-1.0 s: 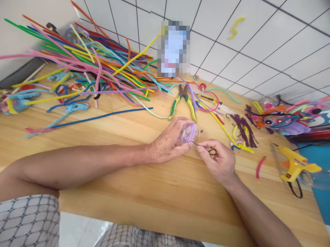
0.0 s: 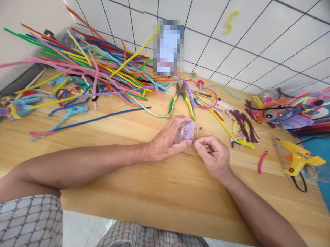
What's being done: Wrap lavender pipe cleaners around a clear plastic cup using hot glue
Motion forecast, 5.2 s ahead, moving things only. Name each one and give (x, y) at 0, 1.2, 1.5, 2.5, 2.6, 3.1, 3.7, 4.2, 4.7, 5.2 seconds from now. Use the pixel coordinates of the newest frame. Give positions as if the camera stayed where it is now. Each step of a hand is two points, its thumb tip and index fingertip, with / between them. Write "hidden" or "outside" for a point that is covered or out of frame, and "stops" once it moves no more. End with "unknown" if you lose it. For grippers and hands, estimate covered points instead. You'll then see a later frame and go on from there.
clear plastic cup with lavender pipe cleaners: (188, 131) (187, 127) (187, 130) (188, 132) (188, 132) (189, 135) (188, 135) (189, 136) (190, 140) (189, 141)
small metal scissors: (207, 147) (206, 133) (207, 140) hidden hidden hidden hidden hidden hidden hidden
left hand: (190, 143)/(194, 123) (188, 129)/(186, 115) (188, 129)/(186, 119) (191, 141)/(190, 123) (191, 143)/(191, 124) (190, 146)/(191, 126) (190, 147)/(192, 127) (191, 150)/(196, 125) (190, 155)/(202, 131) (191, 154)/(203, 132)
right hand: (195, 142)/(195, 144) (206, 133)/(206, 134) (197, 141)/(200, 133) (189, 146)/(197, 132) (188, 146)/(197, 133) (186, 147)/(198, 134) (187, 147)/(197, 134) (188, 147)/(199, 131) (188, 150)/(194, 130) (188, 150)/(194, 132)

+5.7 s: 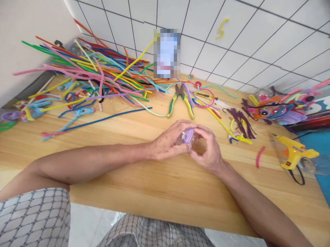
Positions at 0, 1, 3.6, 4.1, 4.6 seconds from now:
clear plastic cup with lavender pipe cleaners: (189, 137) (188, 136) (185, 125) stops
left hand: (191, 149)/(201, 128) (190, 148)/(200, 128) (185, 128)/(187, 115) (187, 129)/(187, 115) (187, 131)/(187, 116)
right hand: (187, 146)/(194, 129) (188, 145)/(194, 128) (305, 145)/(307, 149) outside outside

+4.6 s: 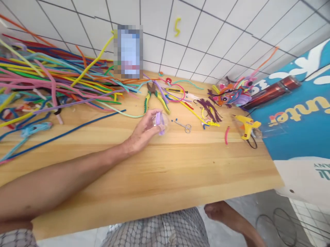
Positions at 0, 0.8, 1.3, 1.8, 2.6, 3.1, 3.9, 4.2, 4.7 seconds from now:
left hand: (163, 126)/(162, 112) (164, 124)/(165, 112) (165, 126)/(165, 114) (165, 126)/(165, 115) (165, 129)/(166, 114) (164, 130)/(166, 115) (164, 131)/(167, 116) (165, 131)/(167, 115) (163, 133)/(167, 118)
right hand: (209, 217)/(214, 227) (163, 134)/(167, 115) (165, 133)/(167, 117) (164, 135)/(167, 118) (164, 136)/(168, 119) (163, 136)/(167, 120) (163, 136)/(167, 121) (163, 136)/(167, 121) (206, 119)/(204, 121)

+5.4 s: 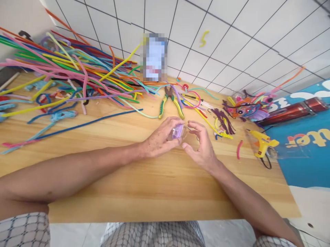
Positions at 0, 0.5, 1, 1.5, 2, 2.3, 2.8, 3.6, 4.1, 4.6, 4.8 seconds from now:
right hand: (183, 143)/(189, 125) (178, 143)/(185, 126) stops

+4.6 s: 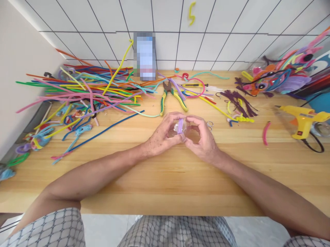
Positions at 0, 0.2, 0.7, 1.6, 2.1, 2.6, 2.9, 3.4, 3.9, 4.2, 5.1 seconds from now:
left hand: (185, 138)/(188, 119) (184, 137)/(187, 119) (185, 138)/(187, 119) (185, 138)/(188, 119) (184, 138)/(188, 118) (185, 139)/(188, 115) (184, 138)/(189, 118) (182, 124)/(181, 112) (182, 123)/(180, 119) stops
right hand: (181, 137)/(185, 119) (181, 137)/(184, 119) (181, 138)/(184, 119) (181, 138)/(184, 119) (181, 137)/(184, 119) (183, 138)/(185, 120) (183, 137)/(185, 120) (185, 135)/(189, 112) (176, 139)/(186, 114) (178, 140)/(185, 117) (187, 139)/(184, 117)

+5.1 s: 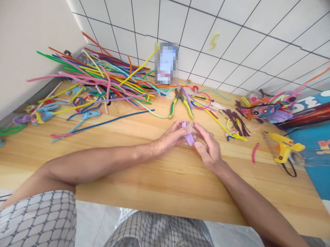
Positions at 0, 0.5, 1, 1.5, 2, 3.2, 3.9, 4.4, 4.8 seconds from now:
yellow hot glue gun: (285, 147) (285, 147) (285, 147) (285, 147) (285, 147) (285, 147) (286, 142) (250, 127) (228, 132)
left hand: (193, 130)/(189, 125) (193, 131)/(190, 125) (195, 141)/(194, 124) (192, 140)/(194, 124) (194, 140)/(195, 125) (188, 140)/(194, 125) (189, 141)/(195, 124) stops
right hand: (192, 143)/(194, 124) (191, 144)/(194, 126) (192, 143)/(196, 131) (192, 143)/(197, 133) (191, 145)/(197, 134) (211, 141)/(207, 139) (273, 140)/(286, 149) (226, 128)/(236, 127) (214, 132)/(219, 130)

